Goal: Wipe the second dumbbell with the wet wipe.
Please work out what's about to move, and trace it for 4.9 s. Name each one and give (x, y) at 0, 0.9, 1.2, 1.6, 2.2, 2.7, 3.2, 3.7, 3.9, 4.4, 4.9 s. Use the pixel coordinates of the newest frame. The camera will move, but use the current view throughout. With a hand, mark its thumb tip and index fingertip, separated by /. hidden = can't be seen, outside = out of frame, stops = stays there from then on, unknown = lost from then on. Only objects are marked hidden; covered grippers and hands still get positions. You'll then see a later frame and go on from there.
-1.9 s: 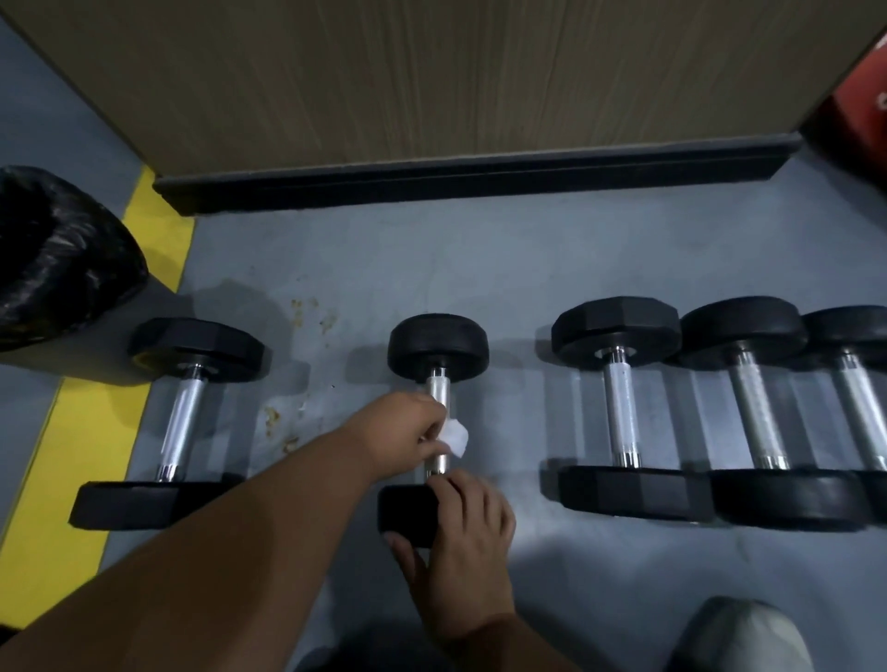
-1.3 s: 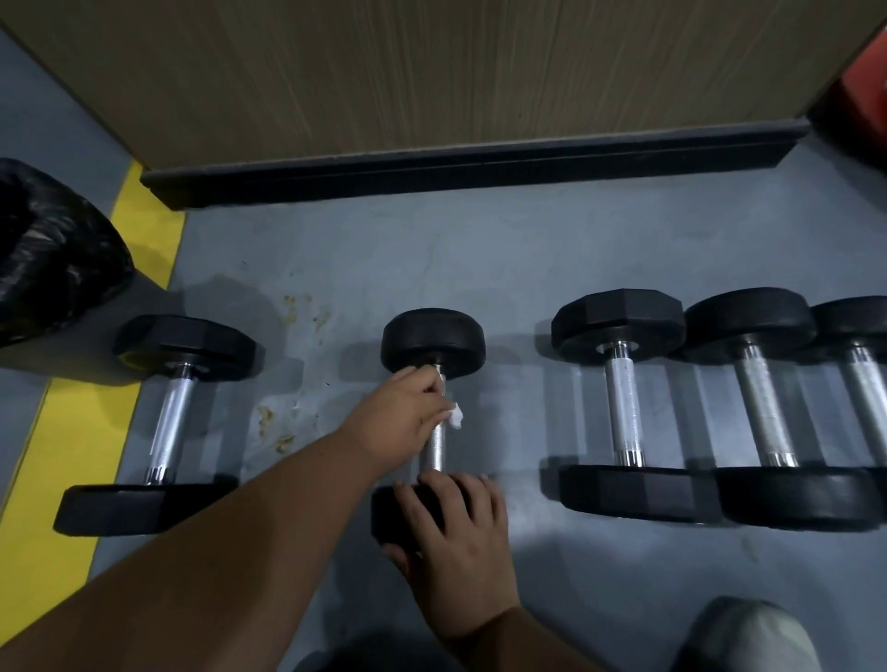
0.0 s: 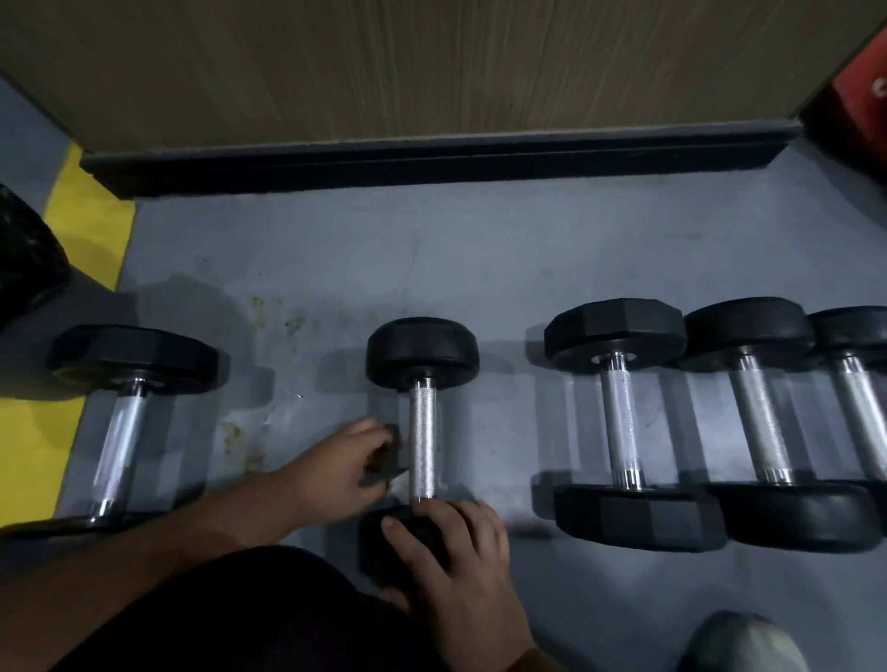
small round-headed black dumbbell: (423, 443) (421, 448) (424, 449) (422, 446) (418, 444) (415, 443) (410, 444) (409, 444) (410, 444) (403, 445) (399, 444)
white wet wipe: (398, 482) (426, 478) (435, 451) (431, 475) (425, 465) (432, 466) (430, 481) (428, 475) (427, 447) (421, 447) (418, 444)
left hand: (390, 477)/(402, 451) (418, 480)/(432, 470) (431, 463)/(433, 457) (432, 484)/(434, 481) (426, 464)/(424, 465) (430, 466)/(423, 466) (432, 489)/(432, 479) (428, 477)/(414, 474) (424, 448)/(414, 443) (422, 451)/(406, 446) (420, 448)/(406, 446)
right hand: (383, 585)/(388, 520) (386, 591)/(388, 518) (382, 587)/(389, 519) (384, 588)/(389, 520) (375, 589)/(378, 521) (368, 591)/(367, 523) (363, 595)/(359, 527) (372, 587)/(362, 522) (375, 583)/(365, 519) (359, 591)/(347, 532) (351, 593)/(334, 541)

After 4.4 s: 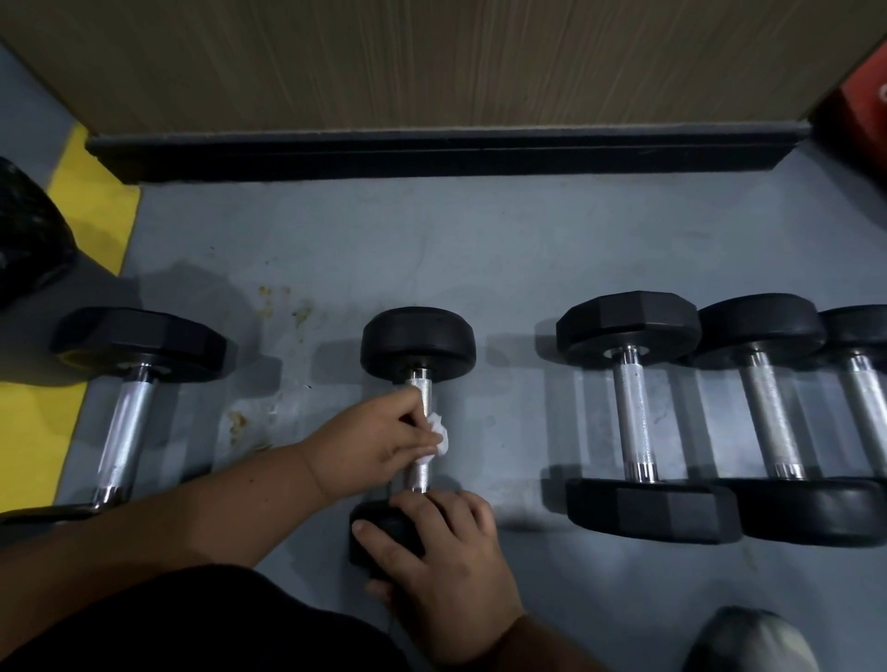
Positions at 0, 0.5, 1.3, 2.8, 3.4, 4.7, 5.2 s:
small round-headed black dumbbell: (419, 432) (414, 432) (410, 435) (405, 433) (397, 434) (384, 434) (381, 435)
white wet wipe: (435, 436) (432, 433) (425, 429) (421, 409) (414, 435) (407, 428) (394, 455)
left hand: (436, 440)/(420, 435) (435, 437)/(419, 435) (428, 447)/(405, 443) (430, 418)/(411, 415) (417, 444)/(392, 437) (405, 431)/(407, 428) (392, 463)/(390, 462)
right hand: (372, 581)/(360, 520) (364, 582)/(347, 529) (378, 546)/(362, 514) (372, 578)/(355, 513) (354, 589)/(340, 516) (342, 581)/(324, 520) (341, 583)/(322, 521)

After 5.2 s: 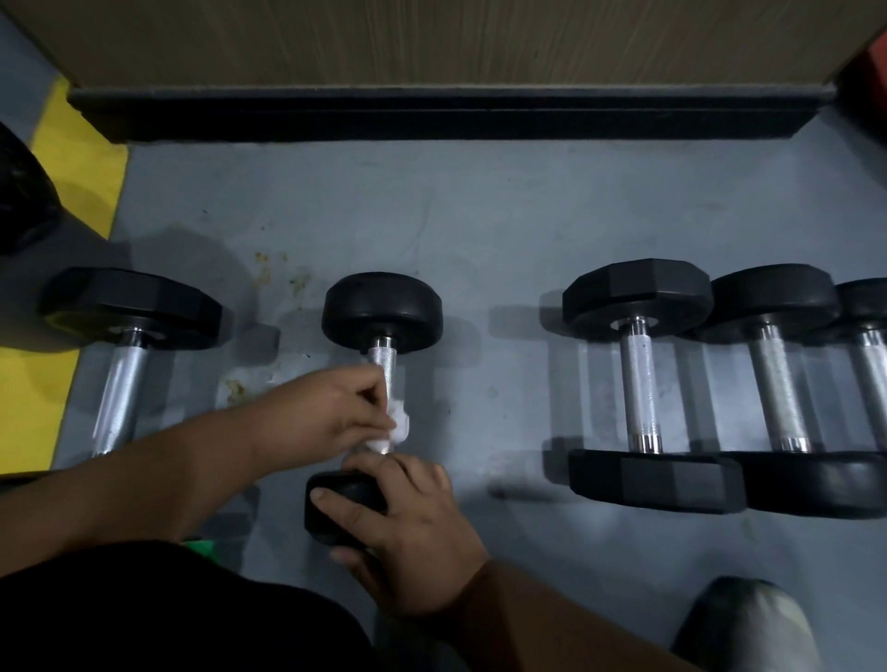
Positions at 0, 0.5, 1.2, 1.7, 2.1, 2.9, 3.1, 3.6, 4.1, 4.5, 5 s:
small round-headed black dumbbell: (380, 403) (377, 404) (372, 405) (368, 407) (364, 405) (351, 407) (350, 404) (348, 404) (345, 406) (347, 404) (338, 404)
white wet wipe: (394, 424) (389, 440) (387, 441) (386, 373) (383, 441) (370, 440) (369, 400) (364, 425) (365, 368) (364, 409) (357, 374)
left hand: (392, 431)/(389, 430) (367, 454)/(368, 462) (356, 463)/(372, 467) (377, 390)/(387, 387) (365, 445)/(379, 443) (353, 449)/(367, 444) (361, 403)/(371, 398) (347, 436)/(362, 430) (355, 378)/(363, 368) (350, 429)/(359, 419) (343, 388)/(353, 377)
right hand: (340, 548)/(321, 488) (342, 542)/(335, 477) (330, 538)/(324, 478) (347, 548)/(321, 484) (345, 550)/(311, 484) (312, 552)/(288, 501) (299, 535)/(303, 483) (324, 537)/(295, 502) (330, 543)/(297, 503) (335, 537)/(313, 482) (320, 540)/(295, 501)

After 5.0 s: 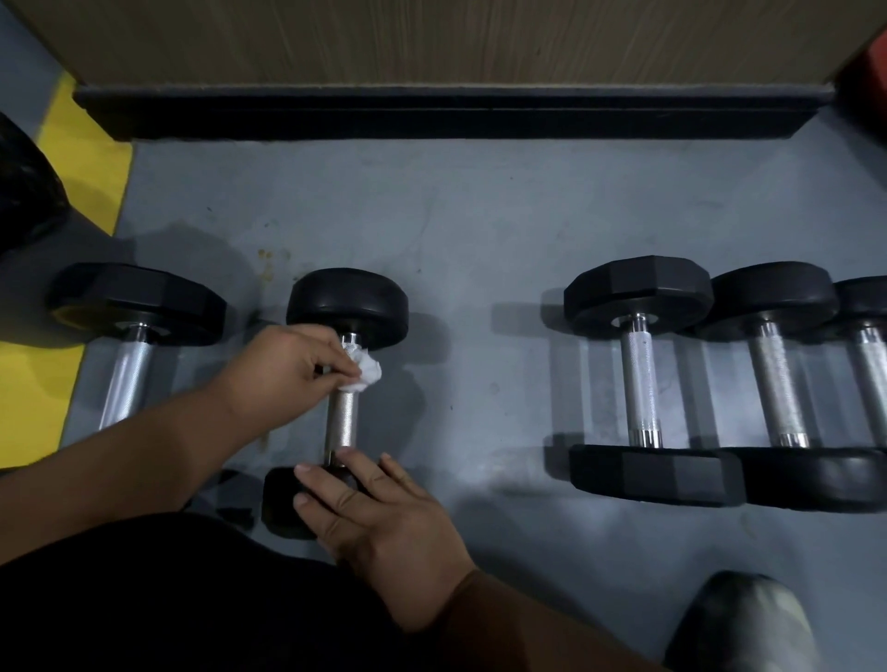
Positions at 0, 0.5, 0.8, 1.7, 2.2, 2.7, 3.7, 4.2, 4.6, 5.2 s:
small round-headed black dumbbell: (344, 398) (340, 398) (336, 397) (326, 395) (320, 399) (319, 397) (315, 401) (312, 400) stops
white wet wipe: (362, 369) (359, 434) (359, 411) (343, 441) (345, 363) (339, 437) (336, 386) (334, 437) (343, 379) (328, 441)
left hand: (348, 383)/(358, 372) (333, 447)/(350, 443) (346, 426)/(355, 418) (317, 459)/(328, 446) (331, 371)/(339, 365) (324, 446)/(332, 437) (327, 391)/(334, 384) (324, 441)/(327, 433) (333, 384)/(342, 381) (304, 450)/(321, 447)
right hand: (325, 531)/(301, 493) (322, 531)/(290, 490) (314, 558)/(284, 491) (339, 526)/(308, 490) (337, 524)/(306, 494) (335, 522)/(302, 493) (325, 525)/(295, 493) (319, 522)/(285, 493) (316, 515)/(288, 490) (314, 513)/(281, 494)

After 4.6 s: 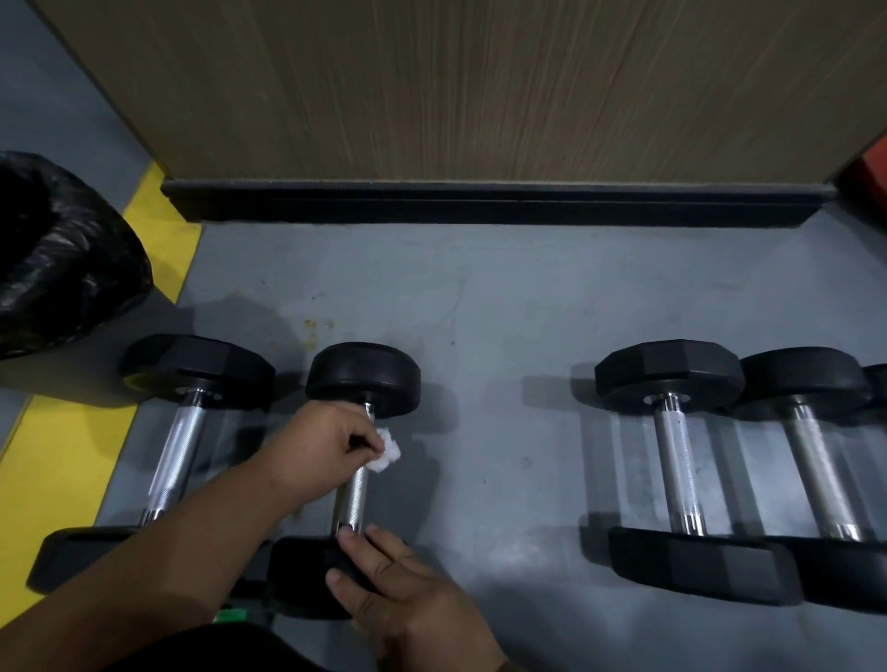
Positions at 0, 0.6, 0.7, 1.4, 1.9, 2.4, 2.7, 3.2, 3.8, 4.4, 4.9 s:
small round-headed black dumbbell: (353, 474) (351, 472) (350, 471) (344, 471) (341, 473) (333, 472) (326, 471) (326, 472) (319, 474) (323, 474) (327, 473)
white wet wipe: (384, 450) (369, 514) (372, 502) (364, 519) (368, 440) (359, 488) (360, 457) (343, 499) (354, 449) (347, 477) (342, 464)
left hand: (374, 455)/(383, 452) (345, 522)/(362, 520) (360, 493)/(374, 488) (338, 519)/(355, 521) (350, 451)/(364, 452) (345, 483)/(360, 482) (342, 461)/(358, 458) (329, 498)/(338, 499) (338, 457)/(351, 452) (331, 487)/(343, 487) (348, 484)/(349, 485)
right hand: (356, 594)/(330, 566) (355, 592)/(323, 569) (356, 593)/(322, 570) (347, 591)/(310, 571) (336, 594)/(299, 572) (318, 598)/(285, 571) (289, 586)/(272, 569) (297, 604)/(276, 576) (343, 603)/(301, 568) (343, 606)/(303, 567) (321, 606)/(296, 571)

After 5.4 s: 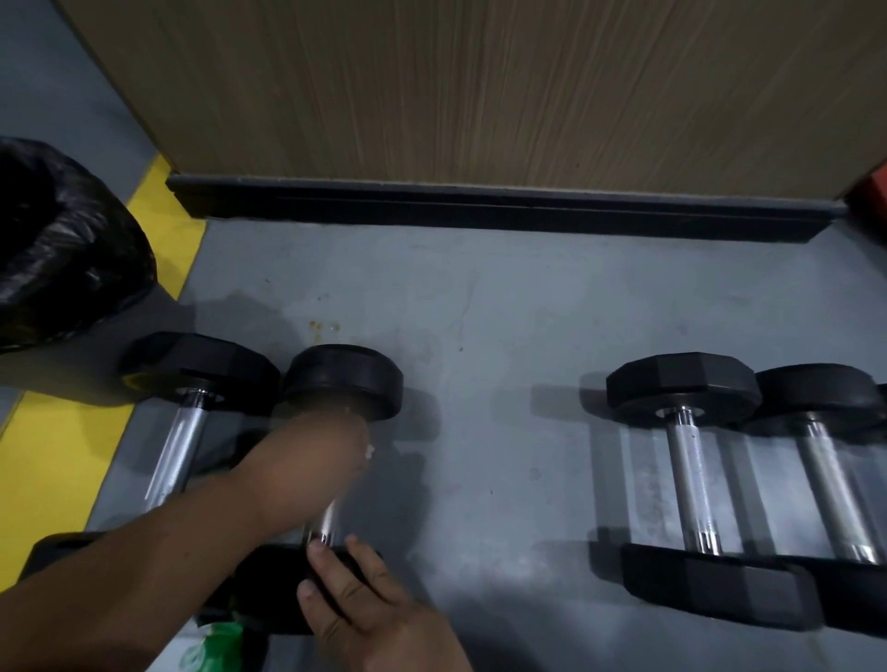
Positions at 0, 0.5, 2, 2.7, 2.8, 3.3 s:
small round-headed black dumbbell: (330, 481) (328, 477) (311, 477) stops
white wet wipe: (367, 452) (350, 508) (335, 498) (345, 441) (341, 475) (339, 495)
left hand: (357, 475)/(346, 482) (351, 502)/(359, 491) (334, 503)/(339, 496) (339, 462)/(340, 457) (334, 489)/(338, 479) (341, 502)/(349, 487)
right hand: (318, 628)/(297, 587) (317, 611)/(290, 587) (289, 602)/(255, 592) (286, 608)/(254, 594) stops

